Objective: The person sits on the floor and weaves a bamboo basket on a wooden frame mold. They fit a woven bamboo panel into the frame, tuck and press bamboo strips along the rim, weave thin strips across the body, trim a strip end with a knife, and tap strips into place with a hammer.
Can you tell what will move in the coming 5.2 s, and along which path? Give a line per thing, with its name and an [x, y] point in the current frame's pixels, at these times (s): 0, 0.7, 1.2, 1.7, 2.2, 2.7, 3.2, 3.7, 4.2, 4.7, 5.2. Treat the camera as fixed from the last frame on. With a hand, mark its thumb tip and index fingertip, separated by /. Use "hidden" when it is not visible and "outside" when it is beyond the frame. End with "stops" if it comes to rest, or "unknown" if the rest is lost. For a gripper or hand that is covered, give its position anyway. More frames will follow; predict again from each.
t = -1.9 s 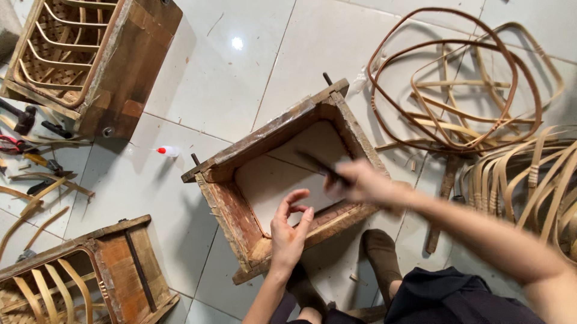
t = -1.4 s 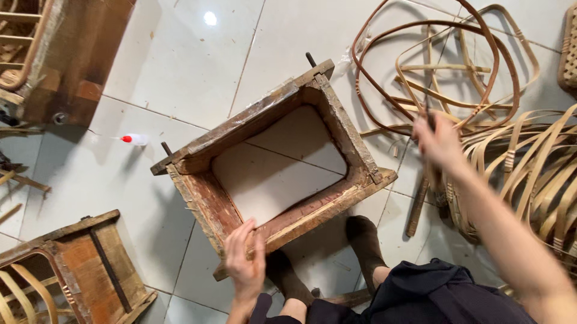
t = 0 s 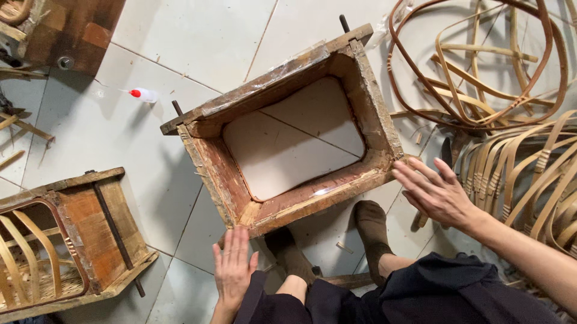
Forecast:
brown bamboo rim hoop: [471, 50] [471, 50] [471, 50] [471, 50] [471, 50] [467, 57] [440, 29] [306, 135] [280, 124] [283, 135] [284, 143]
left hand: [257, 250]/[243, 230] [302, 220]/[299, 205] [270, 234]/[259, 223] [307, 220]/[299, 190] [270, 230]/[259, 207] [259, 258]/[269, 243] [253, 232]/[253, 221] [253, 209]/[251, 198] [264, 229]/[249, 206] [265, 234]/[251, 214] [266, 237]/[251, 222]
right hand: [407, 193]/[394, 173] [330, 213]/[313, 196] [379, 193]/[365, 180] [312, 221]/[301, 199] [362, 195]/[362, 172] [424, 111]/[433, 98] [416, 144]/[417, 134] [370, 199]/[356, 189] [349, 168]/[339, 162] [353, 184]/[343, 177] [379, 161]/[382, 128]

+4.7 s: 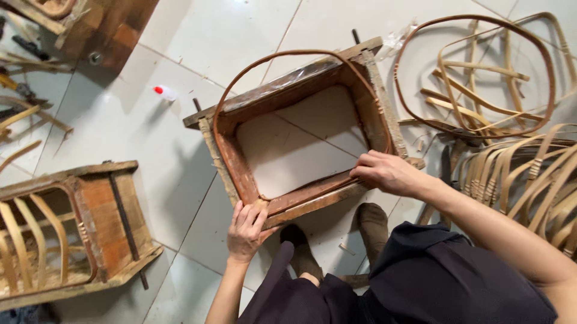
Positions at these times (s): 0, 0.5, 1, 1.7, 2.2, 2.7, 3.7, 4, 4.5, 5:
brown bamboo rim hoop: [302, 131] [301, 138] [307, 144] [297, 148] [294, 141] [299, 138] [303, 137] [302, 118] outside hidden
left hand: [276, 227]/[264, 206] [277, 229]/[263, 214] [273, 225]/[265, 211] [280, 221]/[266, 210] [284, 221]/[267, 207] [221, 139]/[208, 137] [222, 139]/[214, 132] [212, 141]/[196, 127] [343, 238]/[354, 230] [364, 226]/[372, 221]
right hand: [362, 181]/[353, 174] [387, 161]/[391, 129] [386, 189]/[384, 166] [382, 173]/[387, 164] [275, 76]/[254, 55] [300, 110]/[282, 98] [346, 56]/[345, 55] [358, 32]/[358, 29] outside outside

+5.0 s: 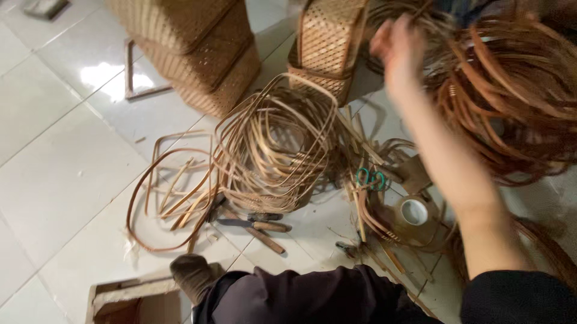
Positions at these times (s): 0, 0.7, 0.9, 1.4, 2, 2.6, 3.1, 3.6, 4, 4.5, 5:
brown bamboo rim hoop: [173, 200] [169, 188] [167, 186] outside outside outside outside outside outside outside outside
left hand: [235, 304]/[239, 292] outside outside outside outside outside outside outside outside outside outside
right hand: [397, 29]/[387, 46] [193, 205]/[193, 204] [192, 202]/[191, 201] [129, 244]/[118, 259] outside outside outside outside [164, 271]/[132, 268] [178, 262]/[149, 276] outside

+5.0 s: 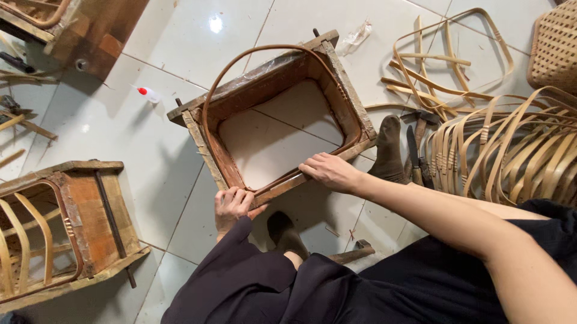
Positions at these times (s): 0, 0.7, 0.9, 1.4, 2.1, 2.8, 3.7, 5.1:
brown bamboo rim hoop: [281, 119] [278, 119] [278, 118] [280, 119] [278, 125] [282, 126] [278, 132] [274, 139]
left hand: [265, 203]/[250, 195] [266, 203]/[250, 193] [265, 204]/[250, 193] [270, 207]/[254, 197] [205, 128]/[193, 128] [212, 124]/[192, 128] [270, 100]/[262, 95] [323, 170]/[321, 168]
right hand: [312, 178]/[299, 168] [357, 142]/[360, 137] [353, 142]/[359, 140] [332, 160]/[325, 150] [265, 78]/[256, 78] [271, 92]/[260, 92] [323, 62]/[309, 35] [357, 151]/[359, 149]

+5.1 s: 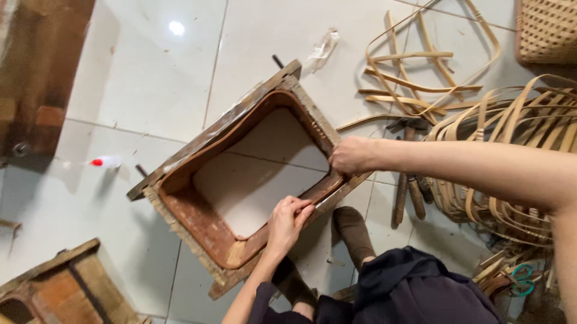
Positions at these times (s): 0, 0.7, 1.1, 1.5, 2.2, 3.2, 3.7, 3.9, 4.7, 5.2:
brown bamboo rim hoop: [251, 178] [253, 179] [252, 177] [251, 177] [257, 167] [253, 169] [254, 168] [250, 157] stops
left hand: [311, 207]/[309, 203] [313, 208]/[309, 204] [314, 205]/[310, 202] [316, 206]/[311, 201] [166, 189]/[155, 178] [246, 279]/[238, 254] [297, 233]/[287, 209] [271, 239]/[243, 220] outside outside
right hand: [345, 171]/[347, 168] [348, 175]/[347, 173] [349, 171]/[345, 169] [350, 169]/[346, 167] [231, 130]/[223, 126] [305, 218]/[296, 209] [320, 215]/[301, 200] [317, 199]/[297, 187] [310, 171]/[294, 157] [309, 195]/[289, 175]

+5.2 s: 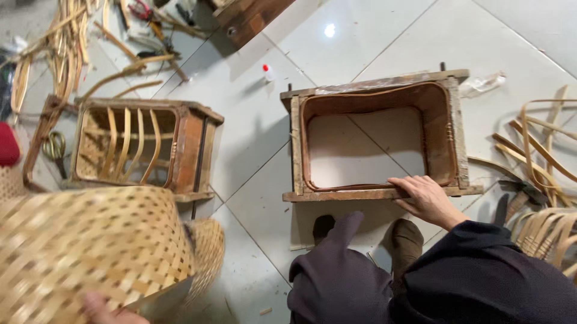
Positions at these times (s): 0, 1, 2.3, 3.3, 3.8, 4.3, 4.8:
woven bamboo panel: [95, 252] [387, 153] [339, 103] [379, 155] [366, 160] [366, 162] [375, 154]
left hand: [90, 284]/[68, 284] [344, 174]/[357, 163] [168, 112]/[159, 90] [304, 156]/[304, 147] [307, 147]/[300, 151] [334, 162]/[307, 143] [352, 157]/[355, 151]
right hand: [394, 204]/[389, 177] [387, 127]/[391, 127] [358, 114]/[354, 118] [386, 154]/[373, 150] [357, 154]/[359, 155] [354, 156]/[356, 156] [369, 166]/[368, 142]

